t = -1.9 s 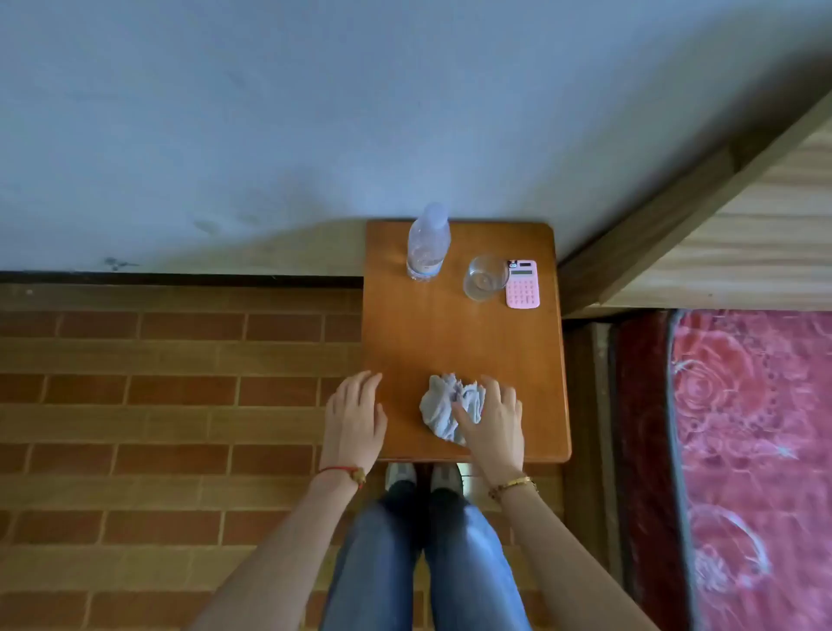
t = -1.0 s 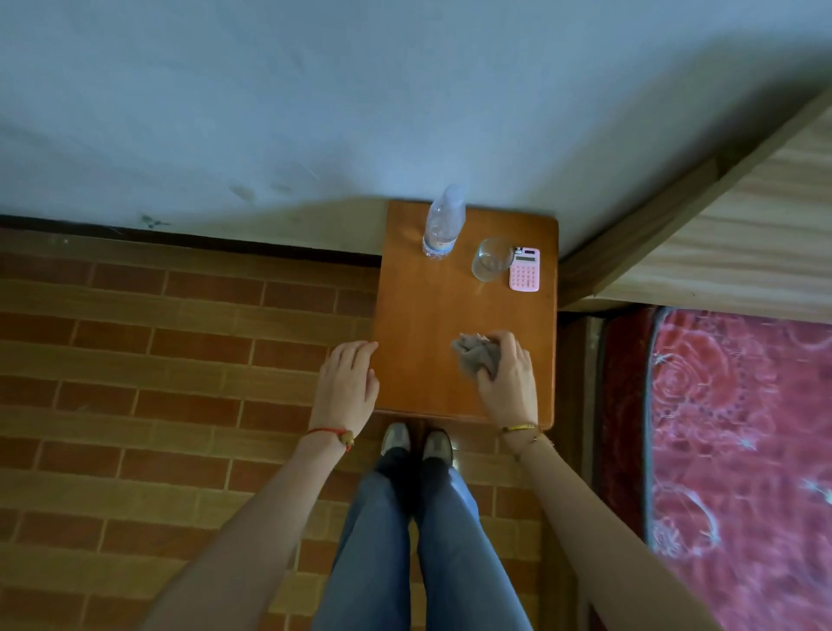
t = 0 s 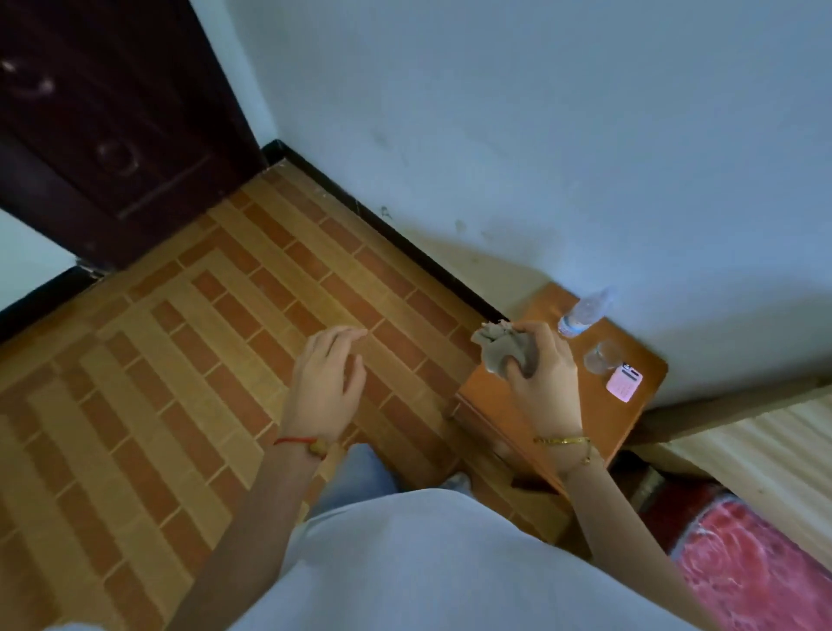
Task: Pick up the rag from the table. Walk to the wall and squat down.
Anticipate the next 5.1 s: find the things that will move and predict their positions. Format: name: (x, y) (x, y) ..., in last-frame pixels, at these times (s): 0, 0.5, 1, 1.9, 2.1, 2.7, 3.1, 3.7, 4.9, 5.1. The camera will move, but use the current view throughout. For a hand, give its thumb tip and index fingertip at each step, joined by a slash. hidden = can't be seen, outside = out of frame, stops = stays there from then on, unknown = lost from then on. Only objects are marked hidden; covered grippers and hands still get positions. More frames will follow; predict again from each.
crumpled grey rag: (506, 347) (206, 359) outside outside outside outside outside outside outside outside
left hand: (353, 356)/(362, 335) (34, 477)/(32, 442) outside outside outside outside outside outside outside outside
right hand: (513, 363)/(514, 332) (216, 364)/(207, 345) outside outside outside outside outside outside outside outside

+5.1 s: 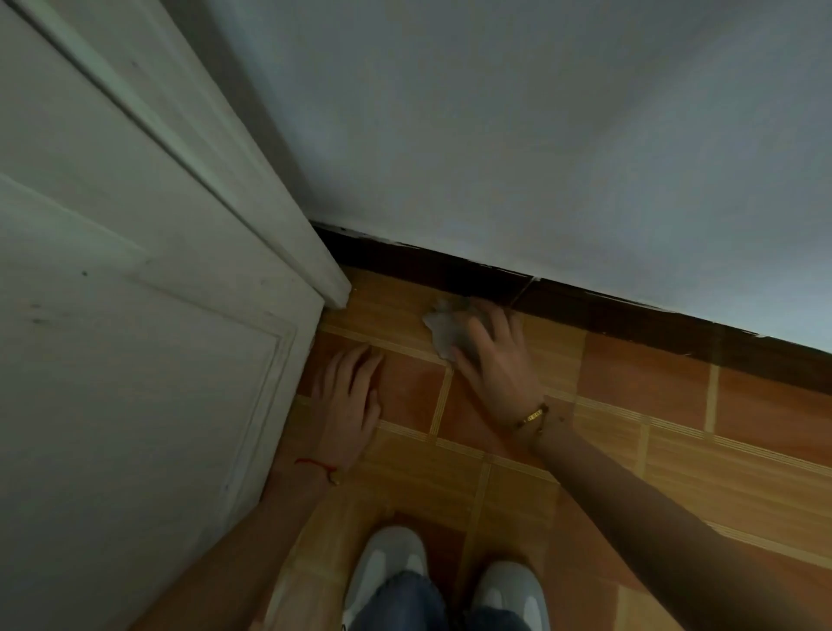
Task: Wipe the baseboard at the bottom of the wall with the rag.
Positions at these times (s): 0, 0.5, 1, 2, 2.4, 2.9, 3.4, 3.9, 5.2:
crumpled grey rag: (450, 327) (390, 305) (362, 297) (480, 310) (428, 289) (397, 276) (441, 286) (499, 299) (385, 269)
right hand: (456, 347)/(461, 317) (393, 331)/(387, 309) (375, 316)/(375, 300) (479, 314)/(493, 304) (425, 281)/(451, 279) (389, 270)/(416, 271) (437, 277)/(458, 280) (505, 288)/(523, 301) (383, 266)/(399, 273)

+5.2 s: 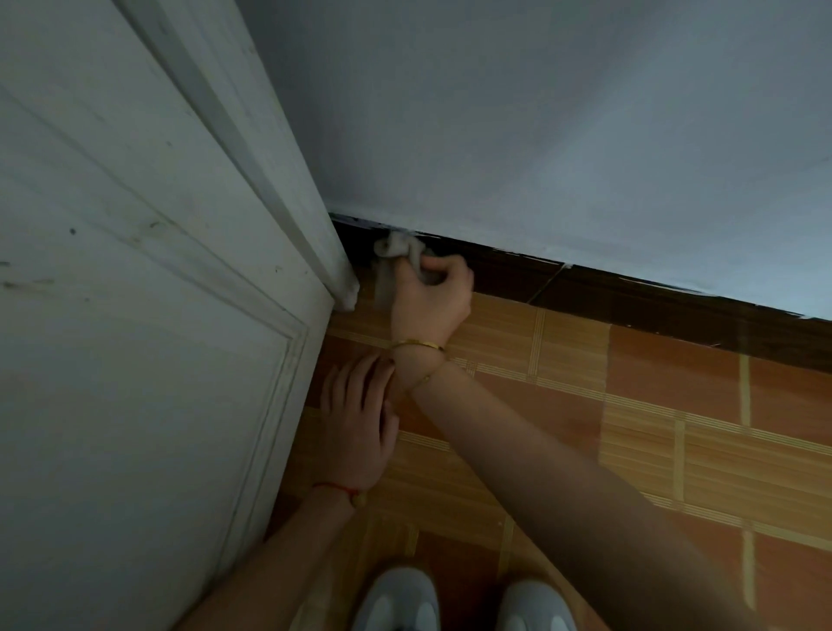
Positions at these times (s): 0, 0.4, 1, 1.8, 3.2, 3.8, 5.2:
crumpled grey rag: (402, 263) (424, 262) (524, 285) (438, 283) (572, 300) (489, 311) (479, 319)
left hand: (385, 401)/(385, 362) (385, 400)/(388, 362) (384, 399)/(388, 362) (384, 400)/(387, 363) (434, 393)/(435, 357) stops
right hand: (399, 260)/(418, 266) (420, 260)/(441, 270) (524, 274)/(545, 291) (439, 283)/(453, 288) (573, 303)/(593, 298) (503, 325)/(504, 305) (492, 330)/(496, 310)

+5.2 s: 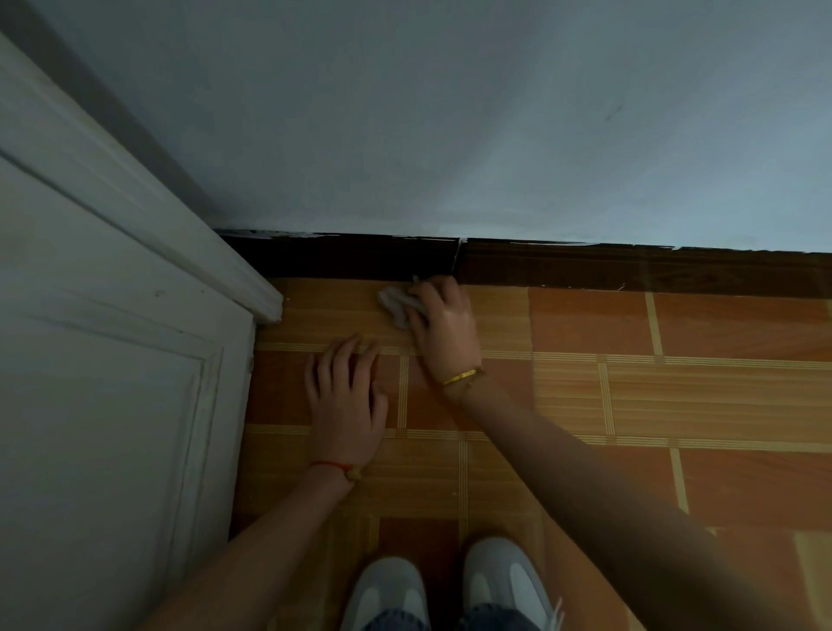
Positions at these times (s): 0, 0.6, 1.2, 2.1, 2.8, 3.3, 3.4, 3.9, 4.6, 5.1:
crumpled grey rag: (403, 304) (514, 299) (583, 293) (529, 273) (508, 266) (492, 284) (462, 284) (575, 268) (588, 280) (663, 281)
left hand: (373, 384)/(369, 351) (394, 371)/(386, 344) (430, 367)/(425, 335) (428, 369)/(425, 334) (429, 369)/(426, 333) (427, 369)/(425, 335) (430, 368)/(425, 333) (428, 368)/(425, 335) (435, 362)/(430, 331) (468, 356)/(462, 326)
right hand: (418, 312)/(418, 293) (527, 313)/(536, 290) (585, 295)/(603, 284) (531, 276)/(547, 265) (512, 270)/(526, 261) (492, 295)/(508, 282) (462, 296)/(477, 283) (570, 270)/(591, 271) (589, 287)/(605, 279) (657, 283)/(676, 283)

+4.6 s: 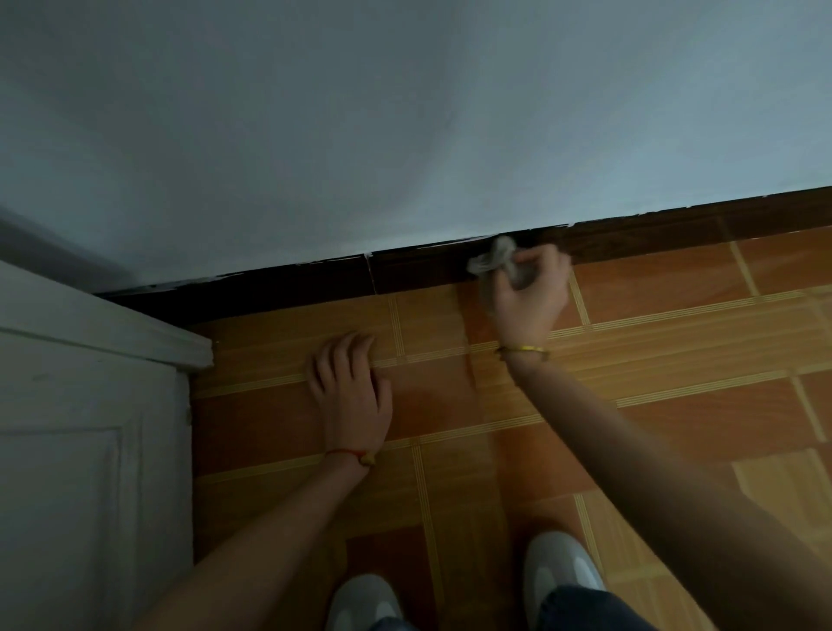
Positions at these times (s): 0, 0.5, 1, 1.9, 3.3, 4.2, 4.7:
crumpled grey rag: (501, 267) (570, 255) (576, 260) (483, 287) (571, 275) (505, 297) (528, 289)
left hand: (375, 373)/(366, 343) (407, 361)/(398, 332) (410, 359)/(397, 332) (433, 365)/(416, 340) stops
right hand: (503, 273)/(516, 263) (565, 258)/(581, 254) (576, 259)/(593, 257) (489, 299)/(494, 277) (572, 283)/(585, 264) (515, 304)/(512, 283) (536, 298)/(539, 276)

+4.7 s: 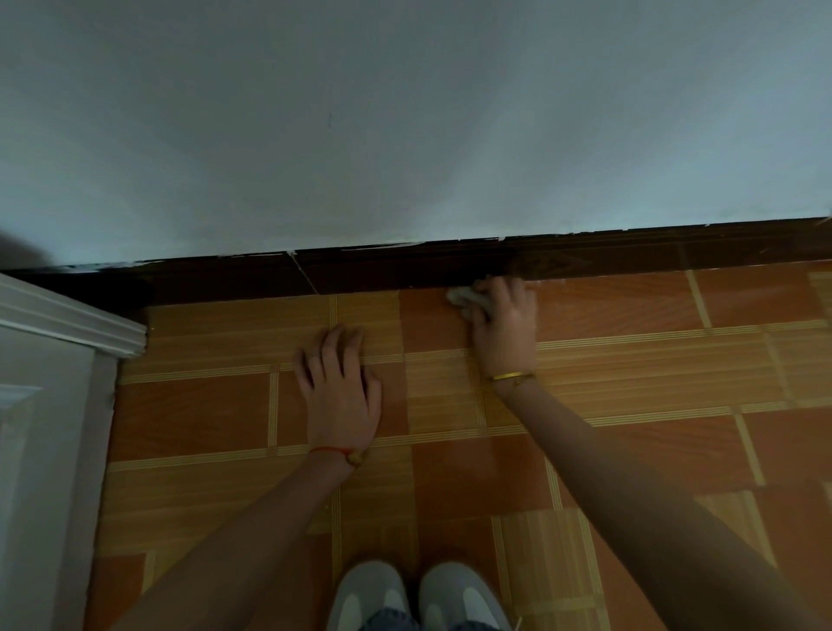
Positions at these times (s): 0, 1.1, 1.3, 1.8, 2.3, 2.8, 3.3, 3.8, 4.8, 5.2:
crumpled grey rag: (469, 301) (547, 292) (527, 291) (548, 291) (488, 306) (539, 294) (604, 289) (585, 278) (512, 273) (613, 259)
left hand: (365, 369)/(354, 336) (364, 370)/(354, 336) (364, 370)/(354, 337) (395, 363)/(391, 325) (427, 363)/(424, 332) (428, 363)/(424, 330) (428, 364)/(425, 332) (433, 366)/(425, 333) (440, 368)/(426, 330) (442, 355)/(428, 330)
right hand: (477, 310)/(481, 288) (561, 303)/(562, 279) (537, 306)/(544, 279) (563, 302)/(564, 280) (501, 317)/(499, 292) (547, 303)/(555, 282) (620, 301)/(627, 279) (581, 278)/(599, 271) (510, 279)/(527, 268) (612, 253)/(634, 251)

